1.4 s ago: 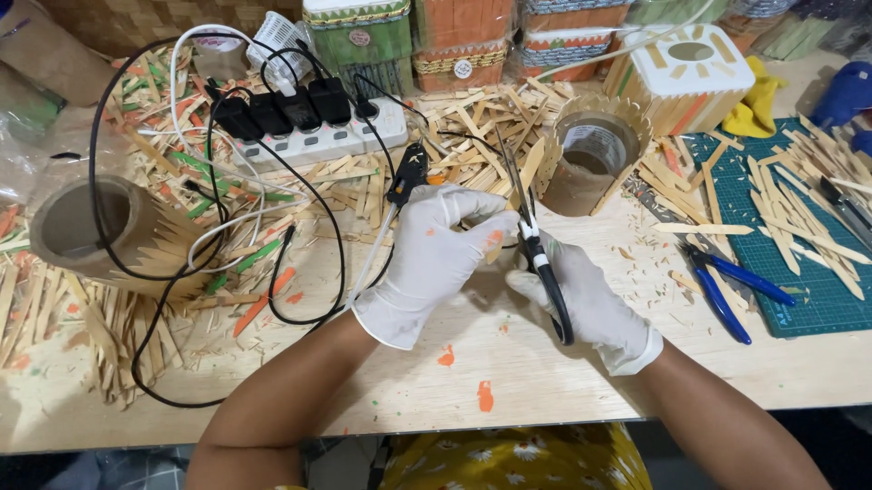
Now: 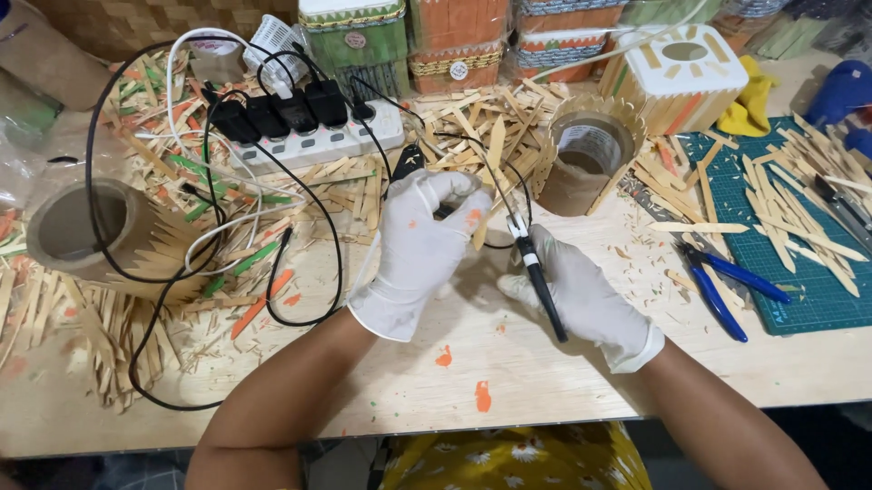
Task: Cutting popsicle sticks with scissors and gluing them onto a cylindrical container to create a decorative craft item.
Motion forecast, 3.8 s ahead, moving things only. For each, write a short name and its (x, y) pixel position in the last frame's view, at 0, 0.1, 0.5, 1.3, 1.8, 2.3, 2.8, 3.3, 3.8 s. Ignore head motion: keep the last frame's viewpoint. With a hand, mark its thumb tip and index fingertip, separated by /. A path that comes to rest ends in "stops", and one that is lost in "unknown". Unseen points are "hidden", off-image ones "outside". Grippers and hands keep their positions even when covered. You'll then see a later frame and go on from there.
black-handled scissors: (525, 245) (526, 244) (530, 243) (529, 243) (530, 243) (533, 241) (557, 217) (532, 239) (530, 244)
wooden popsicle stick: (485, 199) (483, 193) (504, 207) (506, 210) (508, 210) (506, 204) (544, 169) (531, 149) (532, 154)
left hand: (484, 198)/(483, 200) (482, 196)/(479, 195) (504, 213)/(498, 208) (502, 219)/(498, 212) (506, 218)/(502, 211) (504, 215)/(499, 205) (523, 235)/(508, 214) (515, 222)/(499, 204) (517, 230)/(502, 215)
right hand: (495, 279)/(515, 263) (499, 278)/(516, 262) (504, 279)/(517, 267) (503, 282)/(515, 273) (498, 272)/(522, 269) (518, 277)/(524, 252) (523, 242)/(542, 244) (494, 275)/(506, 252) (510, 280)/(518, 258)

